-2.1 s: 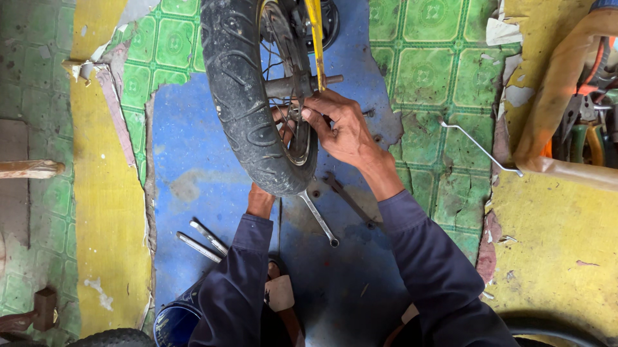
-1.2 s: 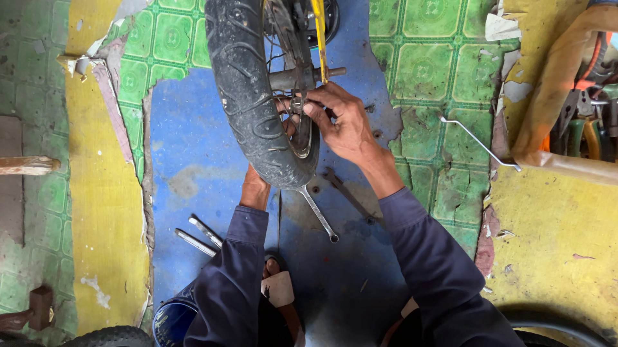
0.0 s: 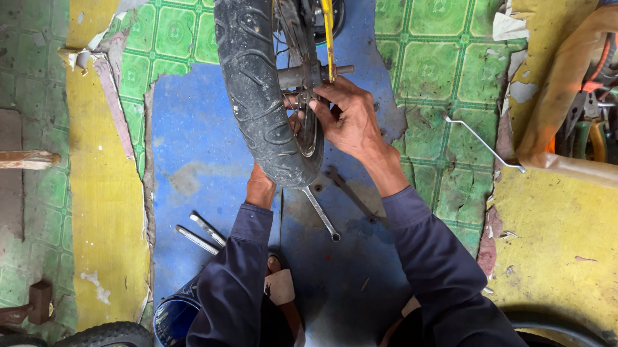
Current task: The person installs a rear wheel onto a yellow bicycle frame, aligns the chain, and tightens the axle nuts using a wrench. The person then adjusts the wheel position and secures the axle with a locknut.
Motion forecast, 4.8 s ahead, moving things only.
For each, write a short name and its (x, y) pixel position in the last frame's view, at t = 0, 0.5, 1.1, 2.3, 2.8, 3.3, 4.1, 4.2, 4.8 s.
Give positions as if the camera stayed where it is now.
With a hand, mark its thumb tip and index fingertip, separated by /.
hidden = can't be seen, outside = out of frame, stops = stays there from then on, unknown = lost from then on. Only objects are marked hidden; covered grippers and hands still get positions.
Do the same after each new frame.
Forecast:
right hand: (316, 101)/(313, 86) (314, 100)/(312, 90) (319, 104)/(315, 89) (316, 115)/(318, 97) (314, 119)/(318, 104) (313, 116)/(317, 101) (317, 112)/(317, 97) (316, 112)/(317, 97) (323, 105)/(322, 95)

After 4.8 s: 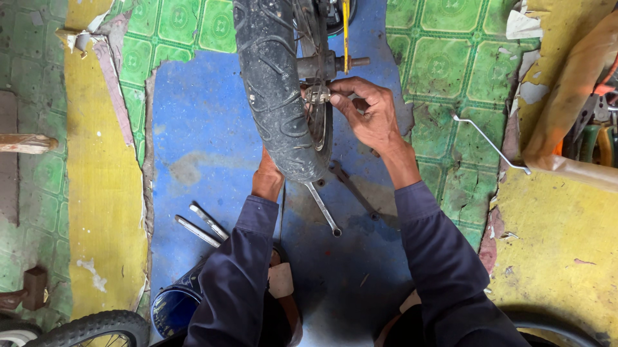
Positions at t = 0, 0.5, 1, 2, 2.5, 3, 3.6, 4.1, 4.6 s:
left hand: (304, 118)/(299, 98) (304, 118)/(298, 97) (303, 128)/(296, 107) (299, 112)/(294, 99) (297, 107)/(287, 99) (281, 117)/(285, 102) (298, 116)/(296, 103) (304, 109)/(301, 96) (301, 104)/(298, 94)
right hand: (332, 97)/(331, 87) (329, 97)/(329, 87) (328, 95)/(328, 87) (325, 100)/(321, 88) (323, 96)/(320, 86) (326, 94)/(319, 83) (313, 116)/(318, 84) (311, 111)/(323, 81) (320, 109)/(314, 87)

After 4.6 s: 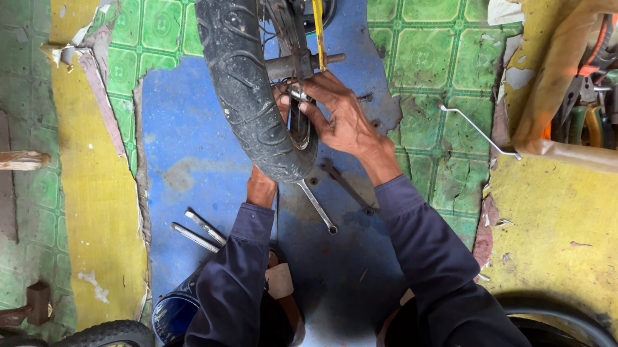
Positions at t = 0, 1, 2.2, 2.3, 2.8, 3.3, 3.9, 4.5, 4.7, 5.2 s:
round silver spoke wrench: (298, 93) (300, 96) (345, 84) (340, 91) (318, 101) (317, 103) (314, 102) (327, 83) (312, 90) (325, 99)
left hand: (287, 104)/(283, 94) (285, 103)/(285, 97) (290, 107)/(286, 97) (290, 109)/(285, 100) (280, 111)/(281, 110) (285, 110)/(281, 111) (275, 110)/(273, 105) (283, 107)/(282, 98) stops
right hand: (305, 108)/(297, 86) (307, 102)/(307, 86) (347, 92)/(340, 71) (346, 98)/(331, 77) (300, 98)/(299, 94) (302, 101)/(298, 94) (298, 94)/(300, 87) (315, 97)/(325, 68) (302, 102)/(312, 71) (328, 96)/(319, 86)

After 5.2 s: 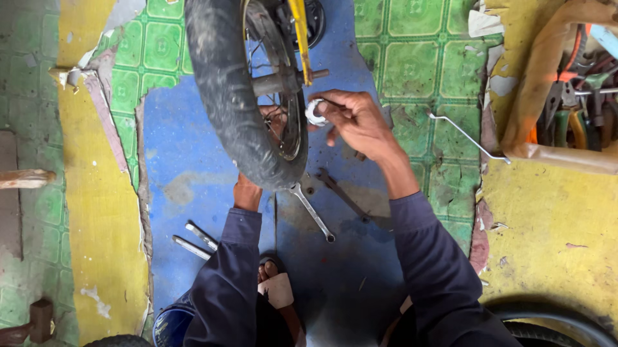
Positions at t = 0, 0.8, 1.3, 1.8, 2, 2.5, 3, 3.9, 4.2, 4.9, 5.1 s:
round silver spoke wrench: (317, 113) (261, 220) (276, 144) (302, 103) (311, 98) (315, 96) (320, 106) (328, 100) (329, 99) (333, 94) (334, 91)
yellow bicycle with black-tired spoked wheel: (258, 85) (264, 75) (264, 75) (361, 54) (352, 56) (362, 50) (343, 57) (347, 57) (348, 56) (352, 53) (355, 51)
left hand: (277, 124)/(277, 112) (248, 147)/(273, 142) (266, 143)/(275, 144) (292, 100)/(303, 108) (300, 99)/(311, 100) (312, 94)/(319, 112) (308, 83)/(319, 111) (314, 87)/(321, 101) (314, 94)/(322, 86) (327, 92)/(329, 77) (328, 91)/(328, 83)
right hand: (319, 110)/(310, 101) (274, 219)/(259, 202) (273, 183)/(267, 164) (368, 122)/(373, 111) (339, 109)/(344, 100) (343, 104)/(348, 98) (325, 108)/(326, 99) (332, 109)/(332, 94) (332, 108)/(332, 91) (333, 107)/(333, 92) (335, 102)/(335, 92)

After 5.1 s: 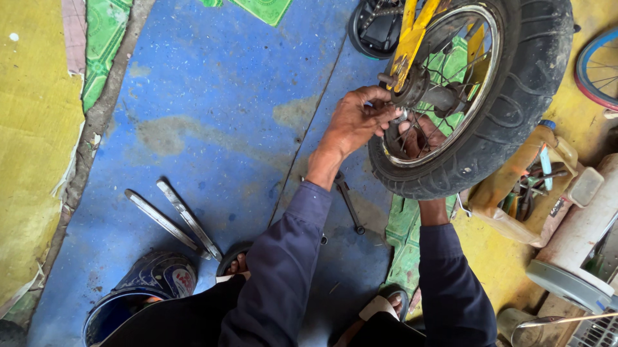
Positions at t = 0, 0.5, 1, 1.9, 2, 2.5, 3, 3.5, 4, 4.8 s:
round silver spoke wrench: (400, 114) (399, 112) (394, 116) (391, 114) (391, 116) (385, 114) (388, 108) (392, 109) (393, 110) (399, 110)
left hand: (398, 112)/(393, 102) (394, 110)/(394, 102) (386, 109)/(390, 103) (395, 128)/(393, 95) (397, 129)/(393, 96) (383, 130)/(388, 102) (390, 120)/(388, 96) (405, 116)/(398, 101) (408, 119)/(391, 101) (404, 110)/(386, 113)
right hand: (403, 124)/(400, 114) (403, 126)/(403, 116) (408, 125)/(406, 116) (417, 128)/(395, 117) (423, 130)/(395, 119) (403, 128)/(401, 117) (400, 128)/(397, 119) (401, 129)/(401, 119) (401, 129)/(400, 125) (403, 121)/(408, 114)

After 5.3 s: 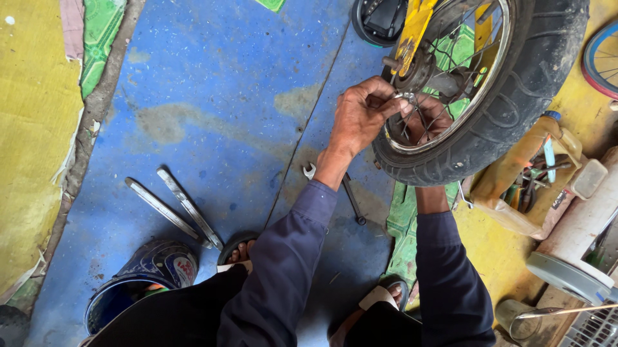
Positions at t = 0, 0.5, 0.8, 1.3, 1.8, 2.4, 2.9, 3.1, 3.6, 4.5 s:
round silver spoke wrench: (405, 99) (396, 100) (394, 99) (392, 100) (385, 99) (389, 92) (393, 94) (394, 94) (396, 96) (400, 95)
left hand: (402, 104)/(395, 102) (390, 108)/(387, 98) (389, 103)/(386, 84) (382, 101)/(386, 86) (390, 113)/(391, 82) (388, 100)/(391, 79) (394, 94)/(396, 80) (392, 96)/(393, 83) (400, 96)/(392, 80) (403, 95)/(392, 80)
right hand: (407, 109)/(411, 101) (416, 112)/(412, 97) (413, 114)/(408, 101) (408, 123)/(403, 97) (404, 126)/(400, 102) (398, 125)/(403, 100) (396, 125)/(404, 99) (395, 124)/(403, 98) (397, 124)/(402, 98) (396, 116)/(404, 95)

